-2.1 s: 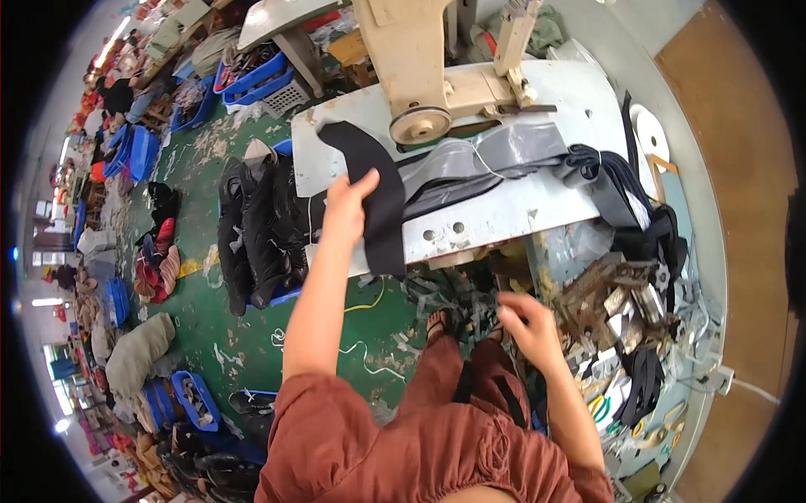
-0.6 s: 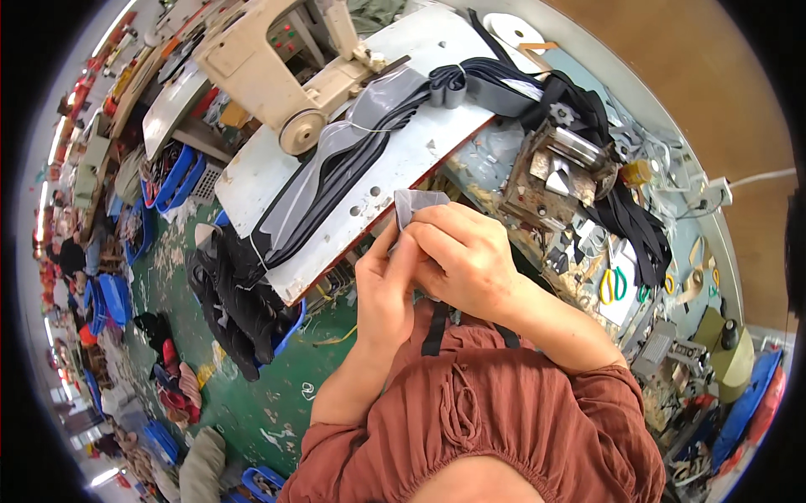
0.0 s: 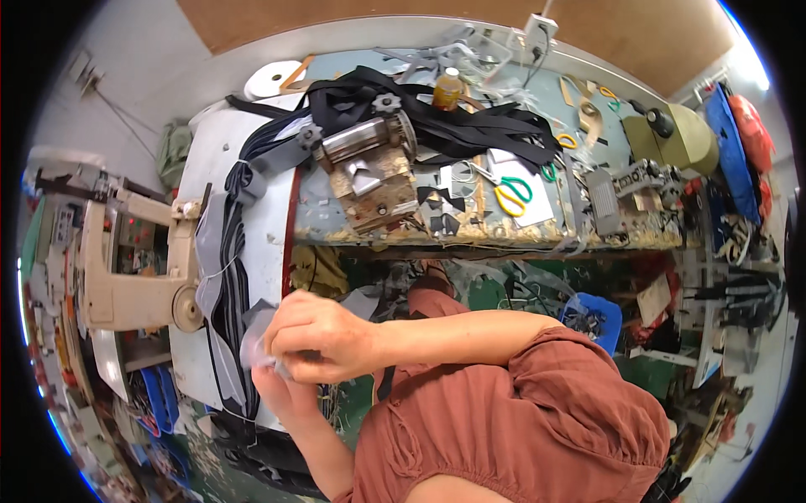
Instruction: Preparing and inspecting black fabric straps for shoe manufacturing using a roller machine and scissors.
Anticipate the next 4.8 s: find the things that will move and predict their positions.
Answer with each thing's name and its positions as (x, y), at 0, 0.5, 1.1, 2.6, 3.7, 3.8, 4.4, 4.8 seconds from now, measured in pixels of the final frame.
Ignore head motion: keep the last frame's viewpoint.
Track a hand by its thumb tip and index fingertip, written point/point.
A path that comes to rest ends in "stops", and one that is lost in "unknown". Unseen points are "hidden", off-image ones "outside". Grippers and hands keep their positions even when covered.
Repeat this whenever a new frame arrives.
black fabric strap: (261, 314) (288, 322) (281, 358) (275, 375) (371, 218) (409, 217) (398, 260) (392, 274)
translucent backing film: (257, 342) (337, 305) (566, 335) (604, 363) hidden hidden hidden hidden
metal folding guide: (361, 175) (361, 175) (361, 175) (361, 175) (361, 175) (361, 175) (373, 210) (366, 229)
left hand: (259, 340)/(272, 321) (251, 311)/(269, 298) (87, 382)/(102, 392) (148, 424)/(156, 425) (369, 239)/(366, 224) (366, 229)/(376, 227) (376, 235)/(388, 237) (376, 259)/(383, 274)
right hand: (293, 354)/(283, 349) (343, 270)/(341, 278) (660, 322)/(655, 320) (689, 392)/(690, 396) (395, 216)/(394, 214) (428, 219)/(427, 211) (405, 244)/(407, 251) (397, 257)/(403, 253)

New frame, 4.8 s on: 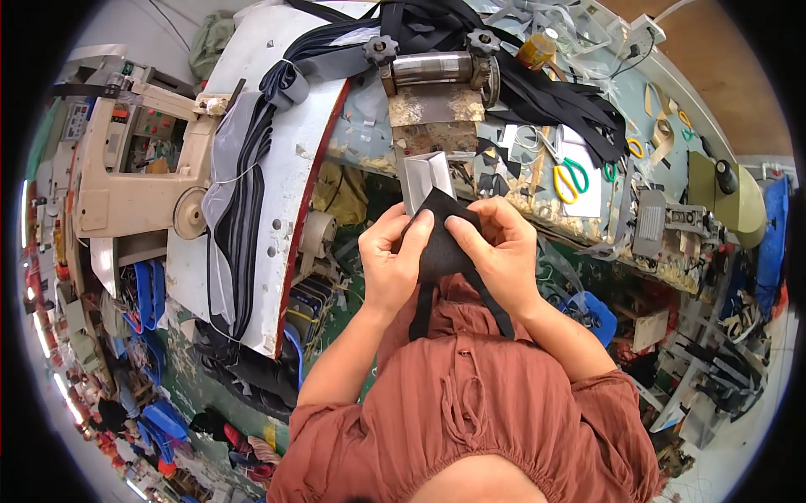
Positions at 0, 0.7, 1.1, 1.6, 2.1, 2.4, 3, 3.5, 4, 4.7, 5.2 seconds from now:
black fabric strap: (443, 239) (501, 286) (577, 409) (614, 443) (623, 424) (614, 420) (559, 375) (538, 400) (544, 385) (562, 338) (571, 312)
metal folding guide: (427, 177) (535, 251) (624, 319) (705, 325) (681, 323) (673, 293) (604, 270) (593, 304) (593, 292) (596, 240) (599, 216)
left hand: (431, 218)/(431, 234) (486, 266)/(480, 258) (550, 323)/(542, 310) (600, 351)/(591, 318) (597, 346)/(580, 325) (585, 323)/(566, 303) (538, 286)/(531, 277) (523, 319)/(508, 309) (529, 310)/(510, 301) (536, 269)/(533, 260) (549, 265)/(527, 260)
right hand: (455, 222)/(463, 219) (549, 280)/(593, 174) (698, 391)/(737, 372) unknown

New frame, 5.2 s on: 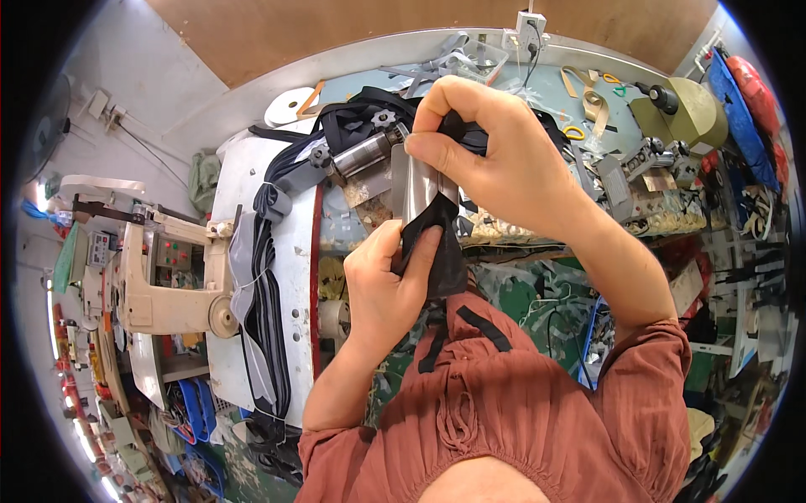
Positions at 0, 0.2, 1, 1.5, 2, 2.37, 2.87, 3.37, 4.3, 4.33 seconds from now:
black fabric strap: (443, 255) (446, 250) (395, 233) (392, 255) (396, 246) (386, 246) (376, 206) (350, 205) (343, 221) (345, 221)
metal folding guide: (419, 186) (419, 160) (362, 155) (382, 200) (374, 194) (340, 177) (319, 170) (299, 174) (286, 190) (286, 189)
left hand: (432, 239)/(418, 243) (430, 222)/(439, 223) (382, 203)/(393, 193) (392, 237)/(396, 236) (390, 228)/(397, 235) (365, 207)/(374, 208) (292, 186)/(362, 180) (273, 193)/(327, 172) (267, 227)/(309, 195) (266, 229)/(308, 196)
right hand: (421, 148)/(431, 123) (404, 126)/(403, 92) (356, 108)/(361, 83) (395, 158)/(368, 112) (390, 155)/(392, 107) (391, 230)/(404, 221) (358, 163)/(366, 167) (319, 142)/(328, 163) (326, 186)/(334, 185) (325, 186)/(334, 184)

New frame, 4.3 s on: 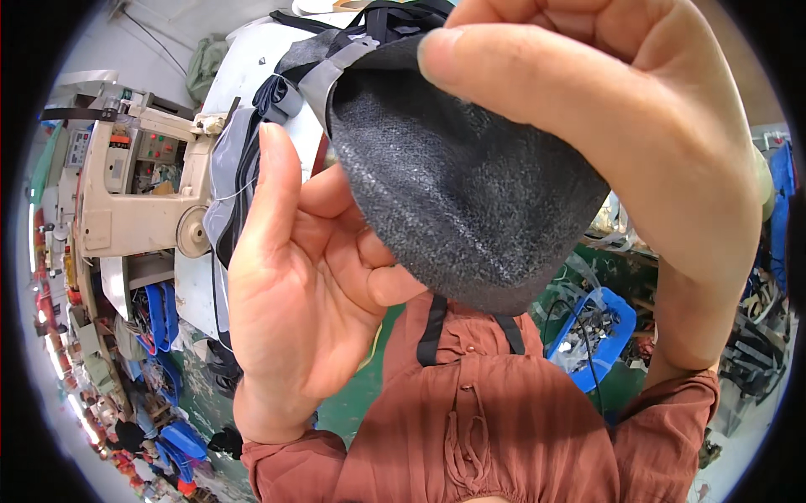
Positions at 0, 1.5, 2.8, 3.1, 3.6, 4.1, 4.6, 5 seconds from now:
black fabric strap: (460, 189) (456, 222) (436, 181) (425, 180) (435, 212) (438, 222) (439, 222) (446, 216)
metal folding guide: (324, 75) (447, 120) (415, 88) stops
left hand: (259, 152)/(375, 102) (452, 177)/(447, 162) (422, 128)/(422, 138) (440, 218)/(445, 216) (467, 294)/(464, 298) (466, 306)/(459, 314) (470, 317)/(460, 323) (481, 304)/(469, 311)
right hand: (458, 95)/(464, 97) (461, 238)/(458, 248) (443, 217)/(435, 220) (465, 225)/(466, 232) (423, 173)/(412, 186) (417, 186)/(418, 192) (419, 193)/(419, 197) (426, 180)/(421, 188)

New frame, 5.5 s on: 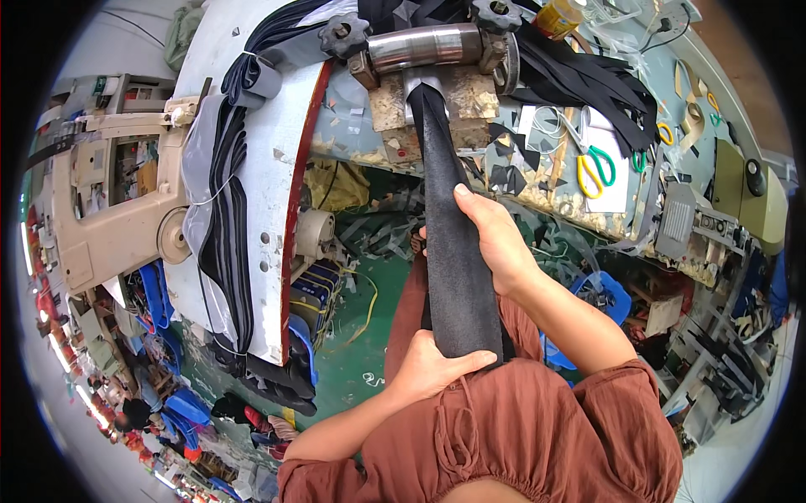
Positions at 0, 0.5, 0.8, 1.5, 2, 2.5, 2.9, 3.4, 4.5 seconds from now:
black fabric strap: (456, 245) (455, 242) (451, 248) (447, 253) (451, 251) (451, 254) (453, 247) (451, 247) (427, 113)
left hand: (489, 353)/(480, 343) (491, 344)/(479, 338) (487, 335)/(477, 321) (484, 340)/(474, 341) (483, 326)/(478, 331) (484, 330)/(477, 327) (491, 329)/(482, 325) (488, 321)/(477, 315) (473, 283)/(481, 288)
right hand: (459, 187)/(436, 210) (461, 184)/(435, 207) (456, 185)/(430, 204) (415, 194)/(422, 203) (412, 190)/(421, 197) (411, 182)/(422, 188) (413, 184)/(421, 189) (412, 181)/(420, 186) (407, 141)/(414, 151)

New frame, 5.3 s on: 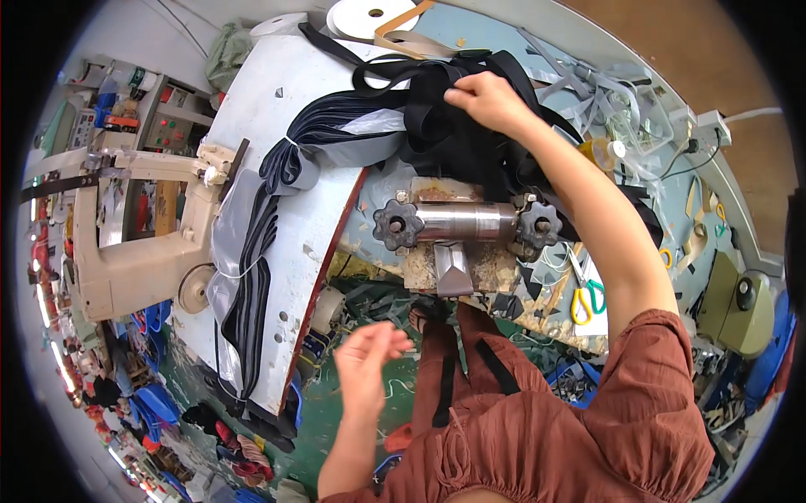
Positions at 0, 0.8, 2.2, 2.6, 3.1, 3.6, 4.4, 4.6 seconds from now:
black fabric strap: (447, 119) (675, 257) (564, 216) (565, 220) (649, 288) (663, 292) (658, 269) (678, 277)
bunch of folded black straps: (630, 214) (630, 214) (630, 214) (630, 214) (641, 263) (649, 263) (621, 247) (652, 242)
left hand: (385, 331)/(391, 326) (590, 287)/(560, 273) (488, 64)/(508, 37) (630, 283)/(638, 271) (655, 285)/(649, 289) (667, 284)/(658, 293) (657, 233)/(652, 229) (686, 250)/(680, 258)
right hand: (450, 95)/(461, 94) (749, 238)/(740, 247) (629, 278)/(628, 277) (624, 276)/(627, 275) (651, 300)/(654, 295) (661, 306)/(665, 302) (663, 312)/(666, 304) (677, 299)/(682, 293)

